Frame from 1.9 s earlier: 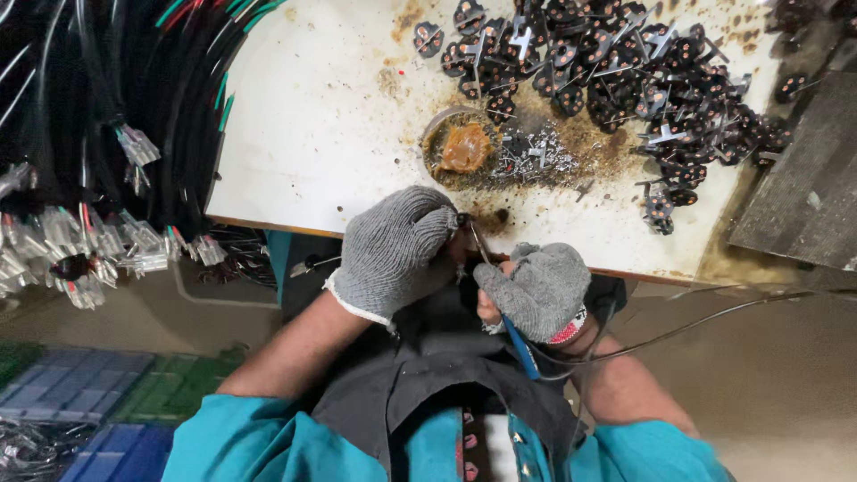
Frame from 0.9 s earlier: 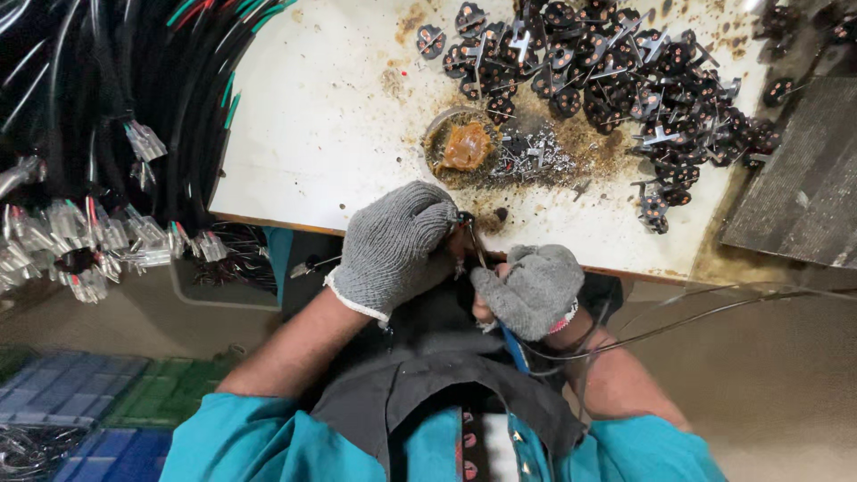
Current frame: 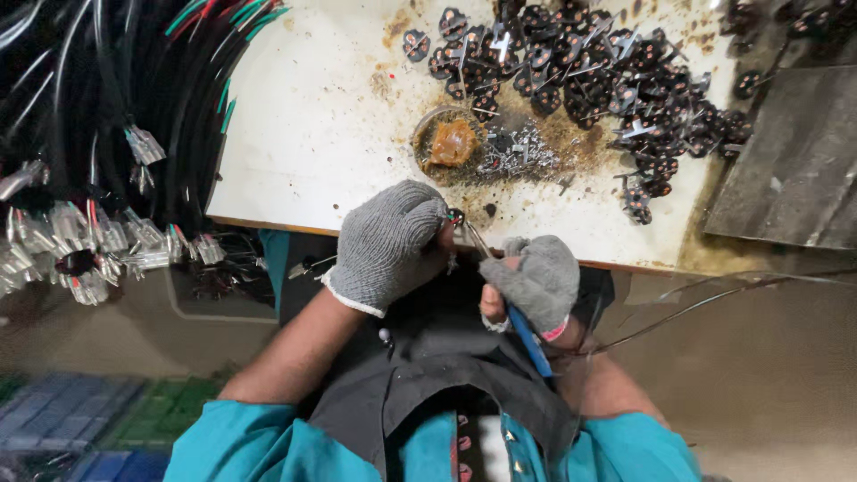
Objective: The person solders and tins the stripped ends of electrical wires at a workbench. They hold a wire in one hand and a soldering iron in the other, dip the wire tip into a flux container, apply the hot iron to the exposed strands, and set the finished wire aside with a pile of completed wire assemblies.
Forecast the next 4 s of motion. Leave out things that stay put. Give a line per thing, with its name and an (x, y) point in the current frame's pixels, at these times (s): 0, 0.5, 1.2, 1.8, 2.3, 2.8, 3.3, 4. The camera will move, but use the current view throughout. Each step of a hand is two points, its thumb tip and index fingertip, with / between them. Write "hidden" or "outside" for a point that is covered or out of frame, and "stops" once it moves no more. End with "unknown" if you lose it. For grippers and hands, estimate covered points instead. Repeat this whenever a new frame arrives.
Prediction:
soldering iron with blue handle: (512, 308) (584, 146) (561, 234) (497, 264) (513, 263) (528, 255) (521, 242) (514, 242)
black cable with colored leads: (379, 250) (377, 250) (373, 244) (374, 243) (374, 242) (370, 265) outside outside
round black connector with copper contacts: hidden (562, 91) (491, 219) (484, 201) (487, 196) (487, 196) (475, 212) (467, 212)
left hand: (448, 229)/(437, 220) (449, 225)/(437, 226) (443, 243)/(435, 225) (443, 231)/(435, 219) (445, 237)/(433, 224) (384, 279)/(384, 258) (507, 290)/(516, 273) (92, 114)/(58, 94)
right hand: (478, 285)/(479, 270) (557, 112)/(595, 87) (506, 230)/(549, 195) (483, 246)/(471, 242) (476, 237)/(479, 227) (477, 226)/(474, 209) (486, 240)/(487, 223) (472, 223)/(490, 216)

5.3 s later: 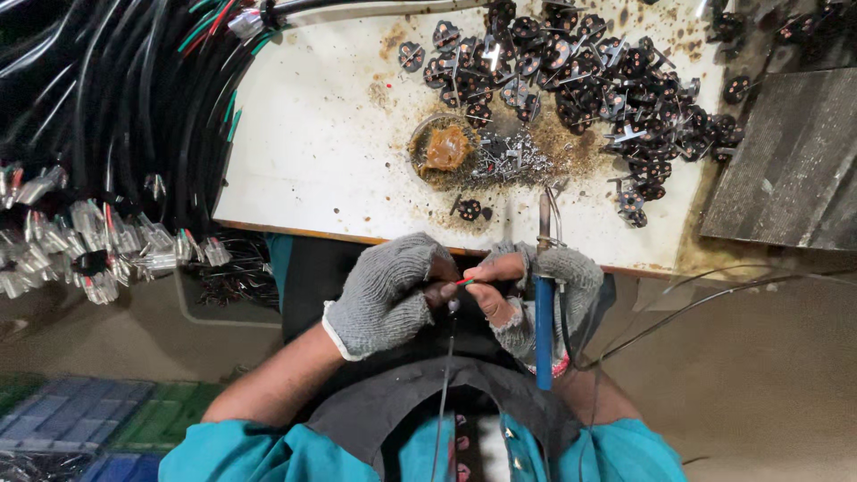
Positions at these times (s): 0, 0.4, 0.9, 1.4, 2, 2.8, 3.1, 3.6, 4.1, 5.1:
soldering iron with blue handle: (544, 285) (534, 291) (536, 301) (537, 270) (532, 272) (528, 245) (515, 246) (533, 259) (517, 304) (508, 309)
black cable with colored leads: (418, 288) (406, 289) (408, 285) (409, 269) (410, 276) (354, 175) (358, 173) (402, 248) (410, 244) (415, 241)
round black connector with copper contacts: (469, 209) (469, 209) (469, 209) (469, 209) (469, 209) (467, 212) (465, 213) (455, 223) stops
left hand: (451, 294)/(446, 283) (442, 298)/(435, 284) (448, 281)/(440, 276) (450, 267)/(446, 261) (445, 285)/(438, 269) (411, 174)/(388, 167) (409, 173)/(387, 167) (433, 257)/(428, 236) (434, 256)/(436, 229) (449, 249)/(434, 227)
right hand: (477, 284)/(482, 278) (472, 293)/(472, 281) (460, 305)/(463, 276) (464, 265)/(476, 258) (469, 273)/(480, 261) (486, 224)/(495, 214) (473, 237)/(492, 239) (463, 270)/(484, 228) (485, 301)/(491, 276) (484, 299)/(485, 288)

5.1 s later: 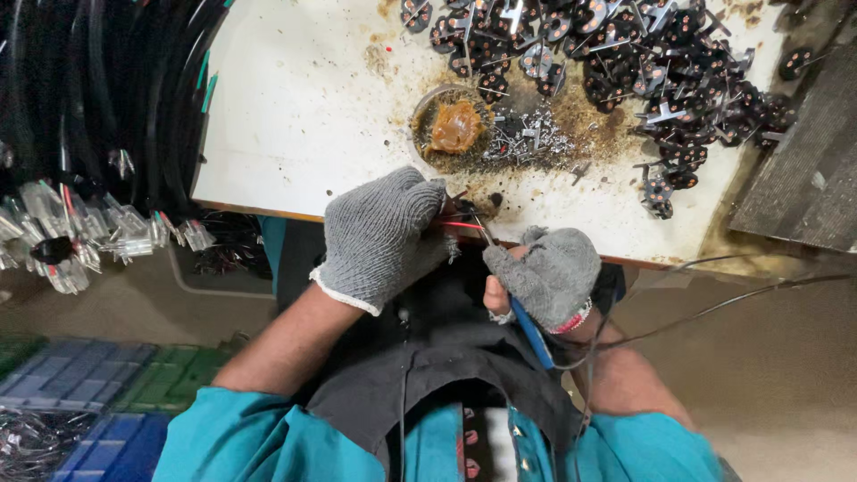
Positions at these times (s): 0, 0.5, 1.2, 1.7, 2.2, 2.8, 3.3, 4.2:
soldering iron with blue handle: (514, 295) (531, 294) (509, 295) (528, 296) (550, 230) (549, 237) (547, 243) (552, 269)
black cable with colored leads: (418, 225) (415, 224) (419, 224) (417, 223) (417, 223) (417, 227) (422, 233) (400, 261)
round black connector with copper contacts: (463, 209) (463, 209) (463, 209) (463, 209) (461, 208) (459, 207) (465, 196) (434, 224)
left hand: (455, 235)/(439, 211) (453, 230)/(436, 214) (453, 233)/(438, 213) (449, 230)/(439, 215) (451, 229)/(439, 212) (455, 232)/(446, 208) (454, 241)/(453, 234) (443, 263)/(429, 265)
right hand: (488, 284)/(490, 273) (507, 274)/(505, 248) (487, 279)/(492, 264) (489, 283)/(497, 256) (498, 228)/(538, 194) (473, 222)/(529, 203) (476, 237)/(521, 218) (485, 246)/(494, 243)

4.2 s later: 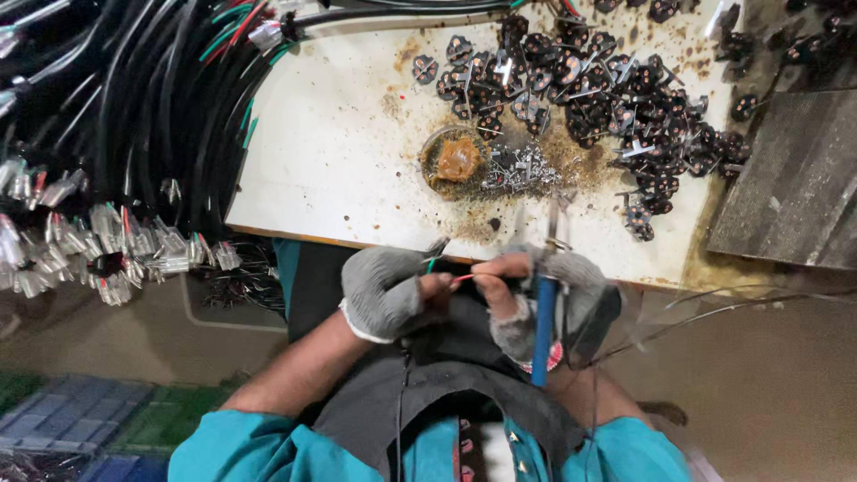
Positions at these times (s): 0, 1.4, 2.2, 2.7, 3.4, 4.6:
soldering iron with blue handle: (548, 288) (542, 280) (509, 260) (517, 279) (503, 321) (503, 322)
black cable with colored leads: (408, 281) (432, 279) (423, 251) (410, 257) (404, 256) (402, 259)
round black connector with copper contacts: (439, 246) (502, 262) (456, 233) stops
left hand: (447, 283)/(435, 285) (470, 294)/(455, 285) (441, 262)/(431, 243) (442, 261)/(433, 242) (451, 248)/(443, 234) (452, 253)/(444, 237)
right hand: (485, 268)/(494, 265) (477, 265)/(485, 241) (470, 252)/(474, 225) (473, 289)/(488, 237) (490, 310)/(484, 289) (490, 314)/(482, 300)

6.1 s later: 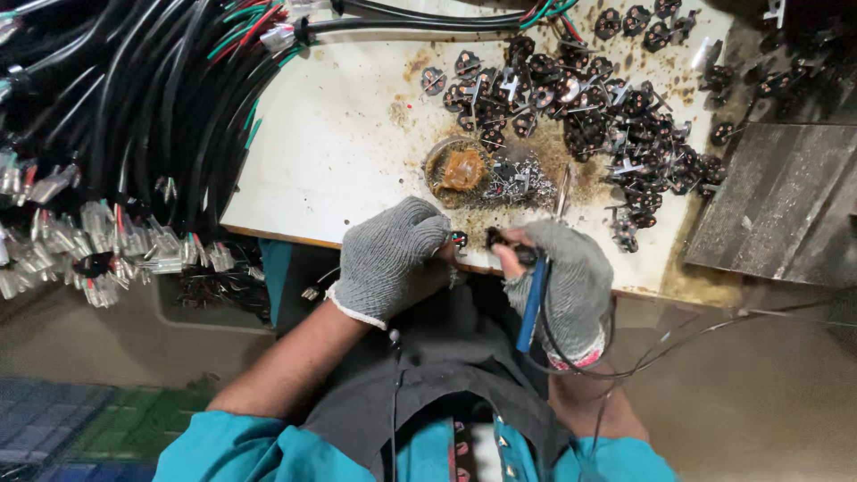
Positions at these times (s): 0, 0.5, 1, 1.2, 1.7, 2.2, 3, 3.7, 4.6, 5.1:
soldering iron with blue handle: (542, 261) (523, 249) (507, 271) (542, 278) (494, 268) (508, 264) (499, 269) (557, 288) (530, 287) (542, 280)
black cable with colored leads: (395, 261) (397, 262) (393, 262) (392, 264) (381, 268) (440, 17) stops
black cable with colored leads: hidden hidden hidden hidden hidden hidden (227, 146) (425, 293) (423, 276) (423, 275)
round black connector with copper contacts: (495, 238) (492, 233) (484, 235) (483, 234) (483, 229) (483, 225) (457, 241) stops
left hand: (443, 260)/(439, 245) (448, 246)/(439, 239) (444, 256)/(440, 240) (444, 243)/(438, 237) (389, 281)/(393, 247) unknown
right hand: (503, 245)/(525, 230) (489, 244)/(498, 226) (485, 256)/(487, 261) (490, 254)/(496, 240) (470, 251)/(460, 231) (491, 243)/(485, 229) (456, 253)/(474, 244) (487, 286)/(522, 266) (482, 274)/(476, 264) (481, 275)/(528, 263)

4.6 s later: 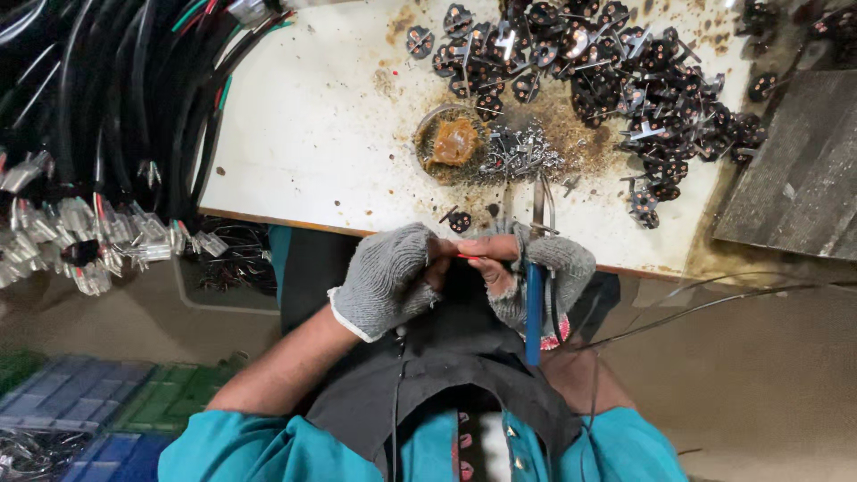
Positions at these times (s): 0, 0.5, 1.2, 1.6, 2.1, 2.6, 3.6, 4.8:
soldering iron with blue handle: (536, 268) (546, 260) (544, 259) (543, 258) (538, 258) (538, 260) (526, 245) (522, 302)
black cable with colored leads: (422, 258) (419, 257) (422, 252) (417, 254) (415, 268) (416, 261) (372, 157) (422, 244)
left hand: (443, 263)/(443, 252) (449, 262)/(445, 252) (449, 257)/(450, 249) (441, 251)/(440, 259) (452, 280)/(440, 266) (442, 268)/(440, 264) (416, 159)/(394, 152) (440, 250)/(435, 235)
right hand: (484, 255)/(477, 244) (481, 256)/(530, 241) (477, 259)/(526, 240) (473, 250)/(485, 244) (476, 268)/(526, 233) (475, 264)/(526, 232) (479, 233)/(489, 222) (487, 290)/(495, 273)

